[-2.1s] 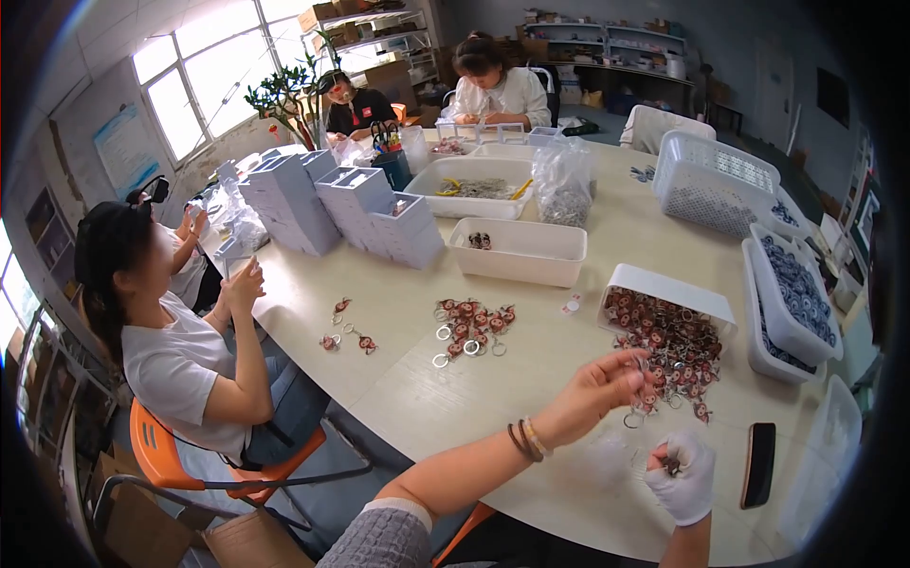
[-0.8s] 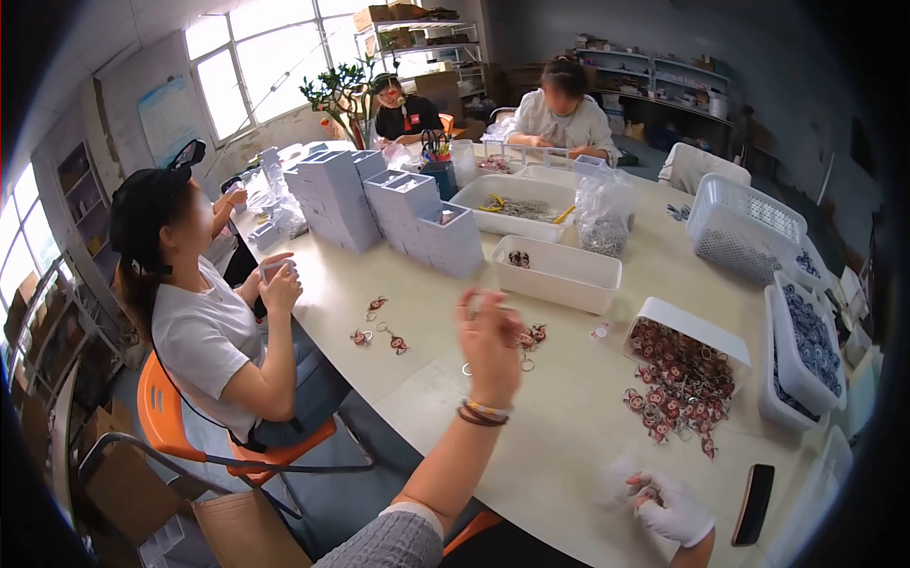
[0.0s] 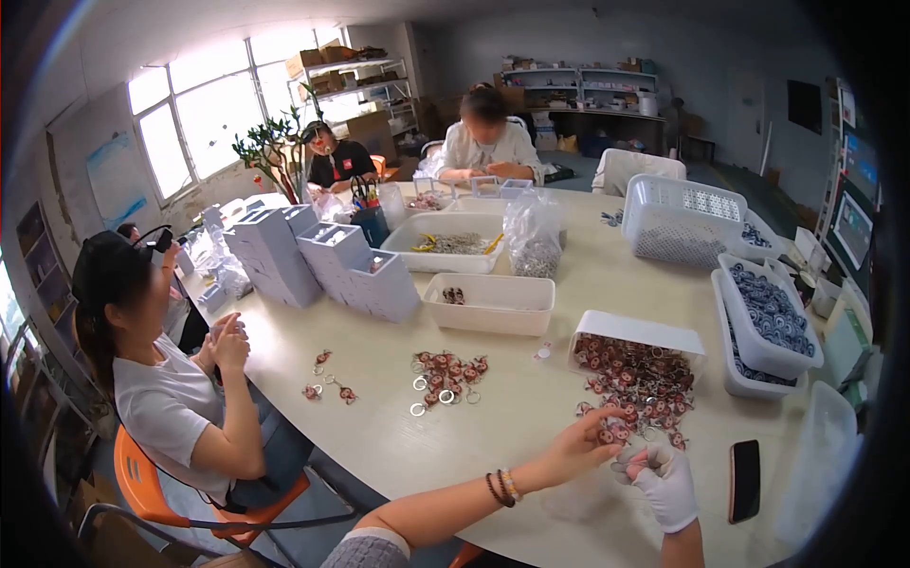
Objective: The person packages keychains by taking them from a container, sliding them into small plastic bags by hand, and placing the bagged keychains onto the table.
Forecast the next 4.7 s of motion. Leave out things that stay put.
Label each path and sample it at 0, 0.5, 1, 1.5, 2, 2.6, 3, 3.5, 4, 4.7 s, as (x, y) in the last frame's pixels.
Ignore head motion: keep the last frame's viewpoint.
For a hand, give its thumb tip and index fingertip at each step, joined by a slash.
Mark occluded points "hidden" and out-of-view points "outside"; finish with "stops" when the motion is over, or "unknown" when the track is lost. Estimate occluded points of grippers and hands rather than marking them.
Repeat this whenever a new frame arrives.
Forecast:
red cartoon keychain with metal ring: (614, 429) (614, 435) (618, 448) (621, 455) (621, 458) (623, 452) (625, 460) (618, 465) (599, 434) hidden
small metal hand tool: hidden hidden hidden (649, 448) (646, 458) (648, 462) (649, 465) (651, 470) (626, 496) (634, 478)
left hand: (618, 445)/(626, 406) (608, 448)/(619, 413) (613, 458)/(625, 425) (613, 466)/(627, 435) (608, 468)/(625, 441) (610, 469)/(627, 436) (613, 481)/(630, 443) (610, 463)/(633, 441) (593, 437)/(610, 406) (509, 380)/(505, 352)
right hand: (629, 472)/(632, 462) (634, 457)/(638, 457) (641, 447)/(641, 440) (640, 447)/(642, 449) (634, 457)/(635, 454) (636, 464)/(636, 444) (630, 462)/(640, 456) (628, 476)/(641, 467) (606, 507)/(607, 497) (587, 501)/(593, 483)

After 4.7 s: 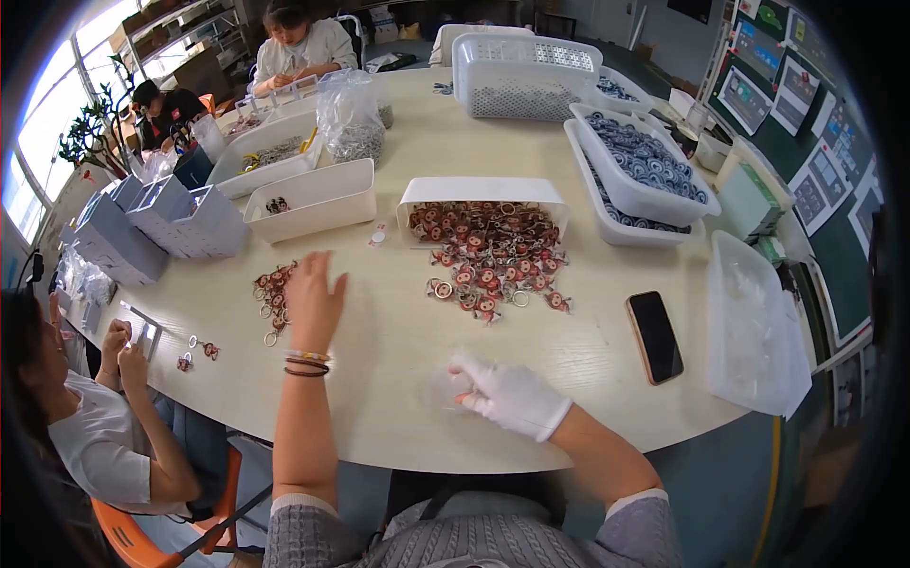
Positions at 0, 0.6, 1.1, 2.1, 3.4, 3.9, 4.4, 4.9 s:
red cartoon keychain with metal ring: (441, 290) (446, 286) (476, 317) (486, 331) (491, 338) (478, 340) (485, 350) (461, 332)
small metal hand tool: (504, 359) (509, 340) (522, 316) (507, 331) hidden hidden hidden (507, 334)
left hand: (342, 278)/(328, 250) (435, 285)/(433, 281) (471, 328)/(482, 321) (478, 347)/(482, 325) (485, 364)/(496, 314) (473, 359)/(485, 314) (482, 367)/(496, 332) (451, 337)/(468, 312)
right hand: (464, 393)/(463, 371) (498, 345)/(493, 336) (514, 323)/(510, 313) (497, 332)/(499, 326) (496, 345)/(504, 335) (496, 341)/(492, 316) (494, 342)/(502, 336) (495, 340)/(500, 317)

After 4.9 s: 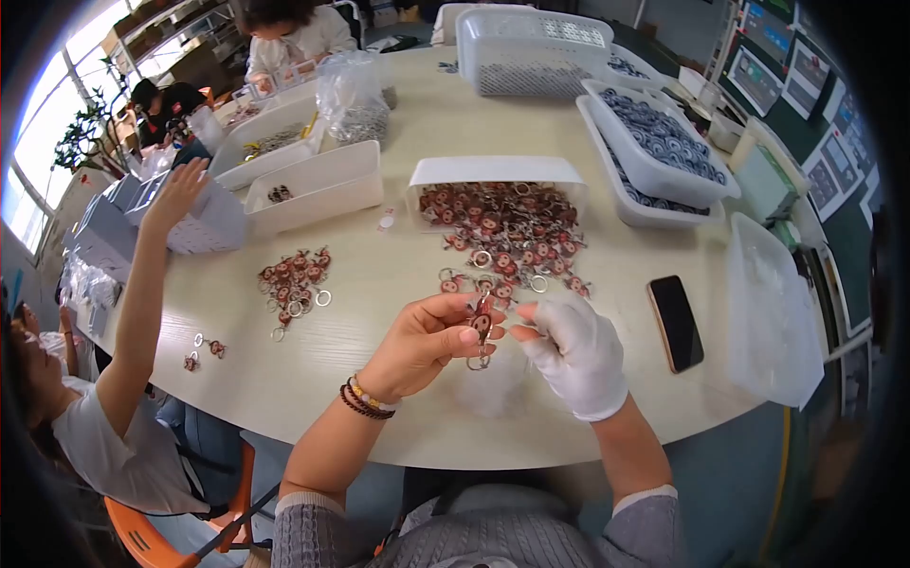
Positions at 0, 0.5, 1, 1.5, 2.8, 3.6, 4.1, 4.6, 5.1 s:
red cartoon keychain with metal ring: (481, 325) (496, 340) (456, 310) (422, 291) (494, 321) (479, 303) (464, 301) (461, 312) (294, 264)
small metal hand tool: (532, 327) (524, 363) (517, 396) hidden hidden hidden hidden hidden hidden
left hand: (471, 331)/(487, 302) (493, 355)/(503, 320) (442, 310)/(460, 286) (434, 294)/(412, 276) (479, 338)/(489, 299) (469, 323)/(474, 288) (459, 324)/(453, 278) (446, 316)/(444, 263) (307, 258)/(289, 228)
right hand: (518, 333)/(524, 309) (507, 341)/(515, 326) (501, 410)/(506, 394) (496, 386)/(492, 367) (523, 316)/(528, 315) (536, 306)/(523, 294) (482, 298)/(474, 284) (466, 326)/(470, 314) (504, 374)/(505, 358)

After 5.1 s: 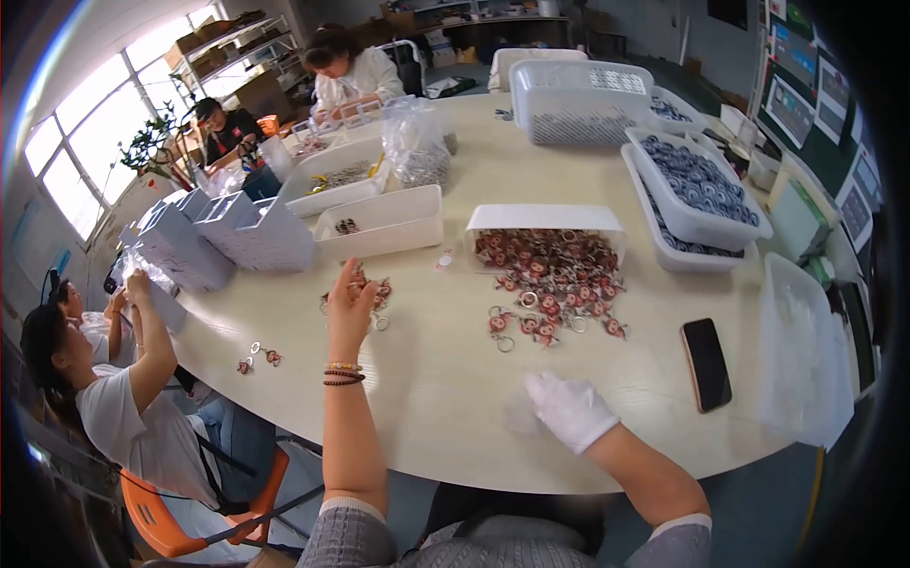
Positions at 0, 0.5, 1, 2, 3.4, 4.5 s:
red cartoon keychain with metal ring: (498, 324) (501, 320) (517, 324) (540, 355) stops
left hand: (371, 285)/(357, 258) (506, 327)/(491, 315) (510, 327)/(516, 330) (527, 375)/(535, 358) (528, 374)/(537, 353) (538, 381)/(542, 337)
right hand: (538, 403)/(541, 389) (570, 376)/(569, 366) (537, 404)/(534, 394) (555, 350)/(554, 347) (554, 362)/(552, 353) (554, 366)/(557, 349)

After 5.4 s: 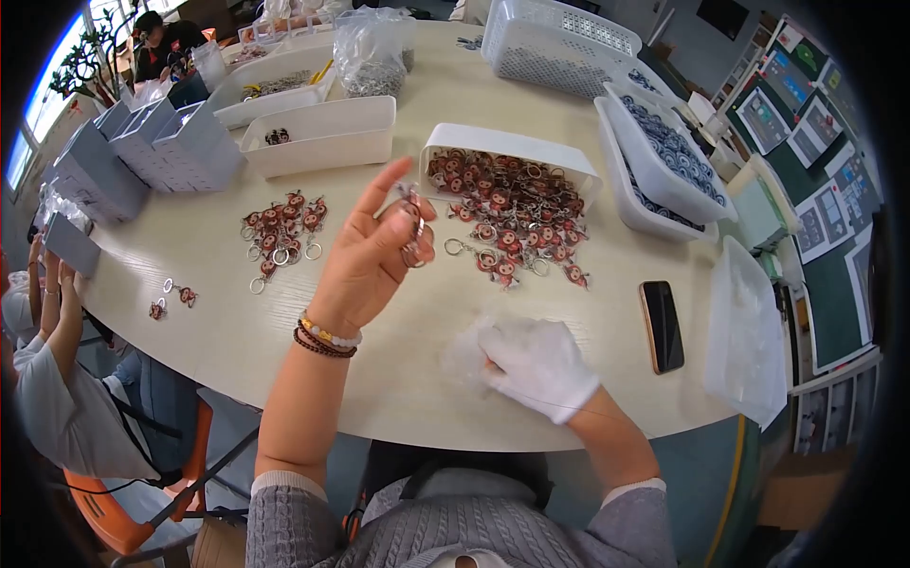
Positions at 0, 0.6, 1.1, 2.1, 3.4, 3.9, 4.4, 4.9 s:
red cartoon keychain with metal ring: (412, 216) (494, 277) (523, 300) (528, 291) hidden hidden hidden hidden
red cartoon keychain with metal ring: (486, 261) (486, 261) (486, 261) (486, 261) (486, 261) (485, 262) (480, 255) (509, 306)
left hand: (399, 206)/(411, 172) (494, 290)/(501, 258) (501, 316)/(524, 266) (515, 322)/(529, 267) (355, 218)/(352, 187) (470, 267)/(469, 255) (474, 240)/(471, 242) (512, 312)/(511, 298)
right hand: (490, 364)/(497, 355) (549, 299)/(547, 285) (543, 295)/(544, 293) (537, 322)/(547, 285) (528, 357)/(520, 337) (561, 319)/(553, 296) (543, 304)/(537, 302) (530, 319)/(527, 312)

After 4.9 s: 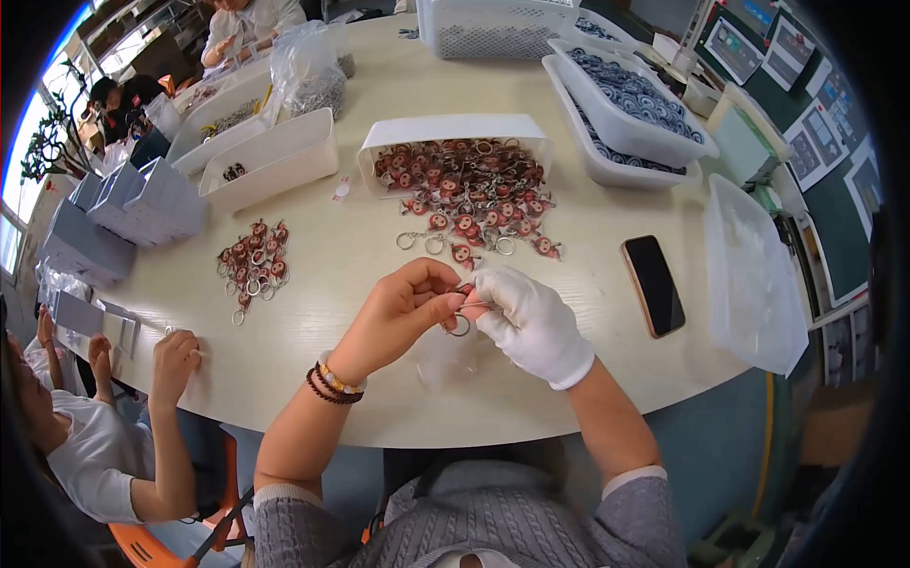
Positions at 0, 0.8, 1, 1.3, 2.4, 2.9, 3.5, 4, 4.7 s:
red cartoon keychain with metal ring: (461, 297) (488, 284) (488, 288) (478, 292) (464, 302) (435, 308) (304, 229) (386, 275) (438, 281)
small metal hand tool: hidden hidden hidden (514, 299) hidden (534, 328) hidden hidden hidden
left hand: (459, 304)/(458, 289) (469, 312)/(469, 286) (469, 312)/(471, 292) (467, 319)/(472, 296) (478, 343)/(474, 281) (463, 344)/(472, 274) (317, 223)/(323, 186) (429, 280)/(427, 231) (440, 298)/(450, 257)
right hand: (480, 308)/(476, 301) (507, 289)/(509, 275) (509, 293)/(508, 283) (498, 306)/(498, 304) (488, 310)/(494, 293) (497, 343)/(505, 321) (454, 350)/(463, 339) (498, 294)/(491, 258) (481, 282)/(484, 267)

